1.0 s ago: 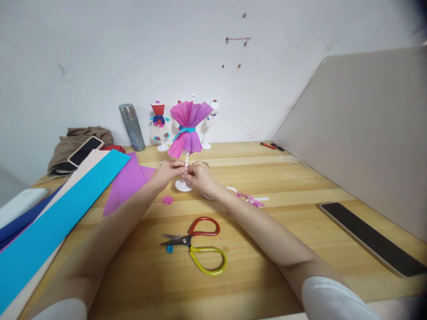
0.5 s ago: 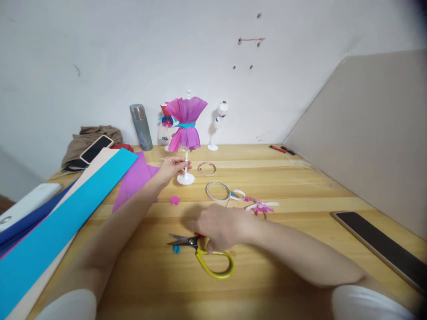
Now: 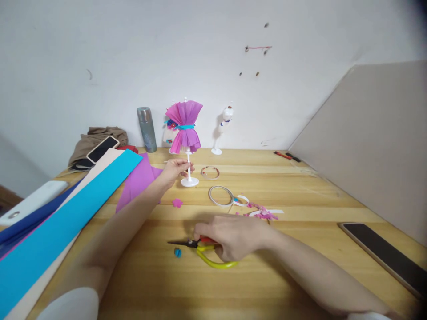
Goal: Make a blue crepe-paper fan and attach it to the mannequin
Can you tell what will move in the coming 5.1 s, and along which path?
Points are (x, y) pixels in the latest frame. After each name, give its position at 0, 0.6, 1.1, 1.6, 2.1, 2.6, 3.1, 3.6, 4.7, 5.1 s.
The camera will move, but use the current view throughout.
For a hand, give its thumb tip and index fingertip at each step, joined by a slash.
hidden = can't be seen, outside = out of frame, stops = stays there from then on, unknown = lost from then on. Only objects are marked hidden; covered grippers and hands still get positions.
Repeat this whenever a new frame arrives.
mannequin in pink and purple paper dress: (186, 132) (200, 135) (211, 142) (213, 146) (210, 148) (209, 149) (208, 143) (206, 136) (214, 140) (214, 141)
scissors with red and yellow handles: (202, 246) (225, 178) (236, 172) (239, 171) (237, 173) (237, 174) (242, 179) (239, 161) stops
left hand: (194, 163)/(192, 166) (205, 171)/(203, 173) (209, 178)/(209, 179) (210, 180)/(208, 181) (207, 178)/(208, 178) (208, 178)/(208, 177) (206, 174)/(202, 174) (215, 175)/(208, 176) (226, 185)/(219, 185) (228, 186)/(220, 186)
right hand: (219, 251)/(199, 244) (233, 173)/(212, 176) (237, 168)/(222, 176) (239, 166)/(231, 181) (231, 172)/(236, 185) (235, 175)/(228, 177) (231, 186)/(228, 179) (236, 167)/(234, 150) (233, 165)/(231, 151) (232, 165)/(230, 152)

